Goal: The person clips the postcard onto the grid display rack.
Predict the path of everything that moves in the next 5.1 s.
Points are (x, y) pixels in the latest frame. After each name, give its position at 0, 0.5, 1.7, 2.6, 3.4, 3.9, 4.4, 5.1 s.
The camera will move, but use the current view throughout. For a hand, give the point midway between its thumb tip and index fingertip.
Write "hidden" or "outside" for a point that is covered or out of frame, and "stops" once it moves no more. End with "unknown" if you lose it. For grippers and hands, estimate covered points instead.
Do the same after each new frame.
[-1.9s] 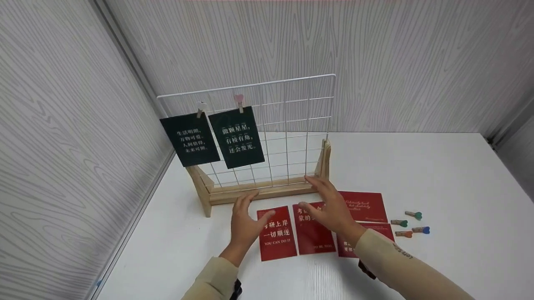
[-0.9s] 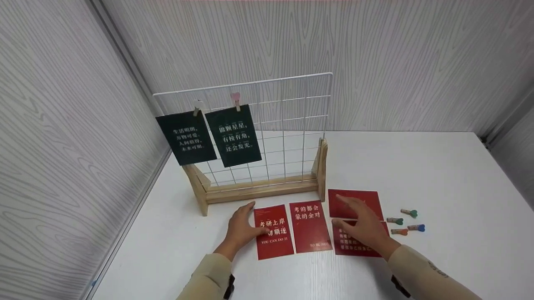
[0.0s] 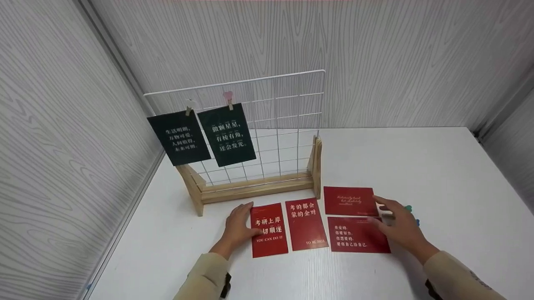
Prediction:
red postcard reading YOU CAN DO IT: (269, 230) (269, 230) (269, 232) (265, 225) (272, 203) (277, 191) (279, 177) (273, 153)
orange heart clothespin: hidden hidden hidden (375, 221) (340, 201) (325, 181) (318, 162) (302, 139)
left hand: (255, 212) (255, 211) (255, 211) (247, 199) (252, 179) (256, 165) (256, 153) (250, 129)
right hand: (366, 204) (382, 213) (388, 223) (372, 218) (337, 194) (323, 174) (315, 156) (302, 134)

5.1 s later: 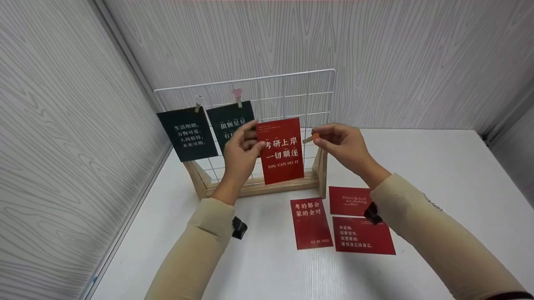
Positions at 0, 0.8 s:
red postcard reading YOU CAN DO IT: (280, 151) (280, 136)
orange heart clothespin: (311, 137) (298, 110)
left hand: (258, 127) (258, 112)
right hand: (310, 133) (300, 105)

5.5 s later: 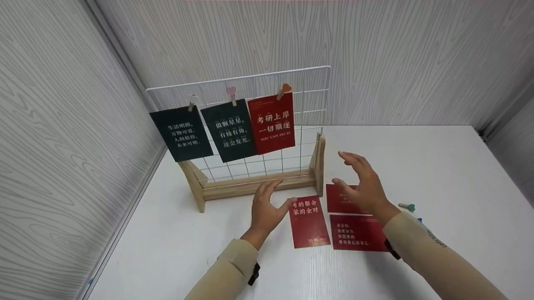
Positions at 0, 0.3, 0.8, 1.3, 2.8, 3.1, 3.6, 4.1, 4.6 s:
red postcard reading TO BE NO.1: (309, 222) (309, 222) (309, 222) (309, 222) (305, 227) (306, 226) (304, 225) (302, 213) (306, 197)
blue heart clothespin: (419, 220) (419, 220) (419, 220) (419, 220) (419, 220) (413, 222) (413, 219) (399, 203) (398, 179)
left hand: (286, 184) (289, 190) (292, 199) (293, 201) (292, 205) (290, 206) (289, 201) (287, 188) (290, 171)
right hand: (332, 163) (347, 172) (370, 184) (389, 197) (410, 217) (408, 220) (404, 215) (392, 200) (389, 174)

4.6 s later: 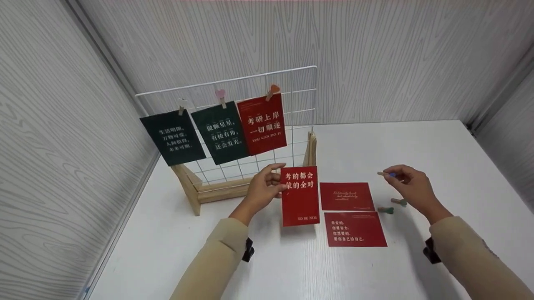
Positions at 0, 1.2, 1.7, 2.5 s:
red postcard reading TO BE NO.1: (300, 196) (314, 158) (314, 139) (308, 124)
blue heart clothespin: (388, 174) (354, 128) (338, 107) (318, 87)
left hand: (283, 171) (295, 135) (294, 116) (288, 100)
right hand: (380, 170) (352, 123) (337, 102) (318, 81)

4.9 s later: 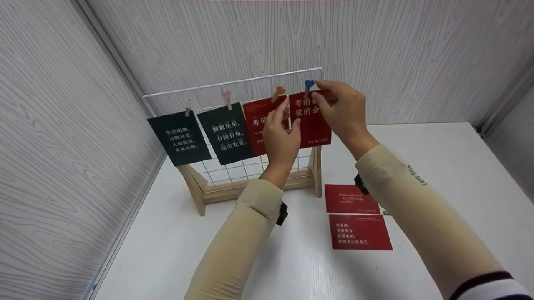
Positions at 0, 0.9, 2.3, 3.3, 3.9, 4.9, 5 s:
left hand: (290, 104) (307, 140) (330, 203) (335, 221) (333, 225) stops
right hand: (311, 84) (328, 116) (374, 170) (396, 189) (400, 199) stops

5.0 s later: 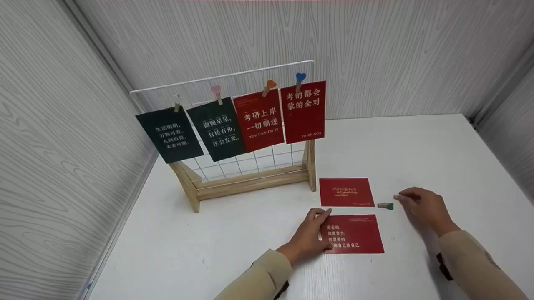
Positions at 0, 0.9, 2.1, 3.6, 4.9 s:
red landscape postcard with white Chinese text: (352, 234) (347, 232) (302, 219) (252, 204) (234, 187)
green heart clothespin: (399, 197) (397, 199) (378, 186) (314, 192) (274, 177)
left hand: (328, 221) (322, 219) (279, 205) (226, 193) (208, 177)
right hand: (396, 193) (394, 196) (374, 182) (310, 188) (272, 172)

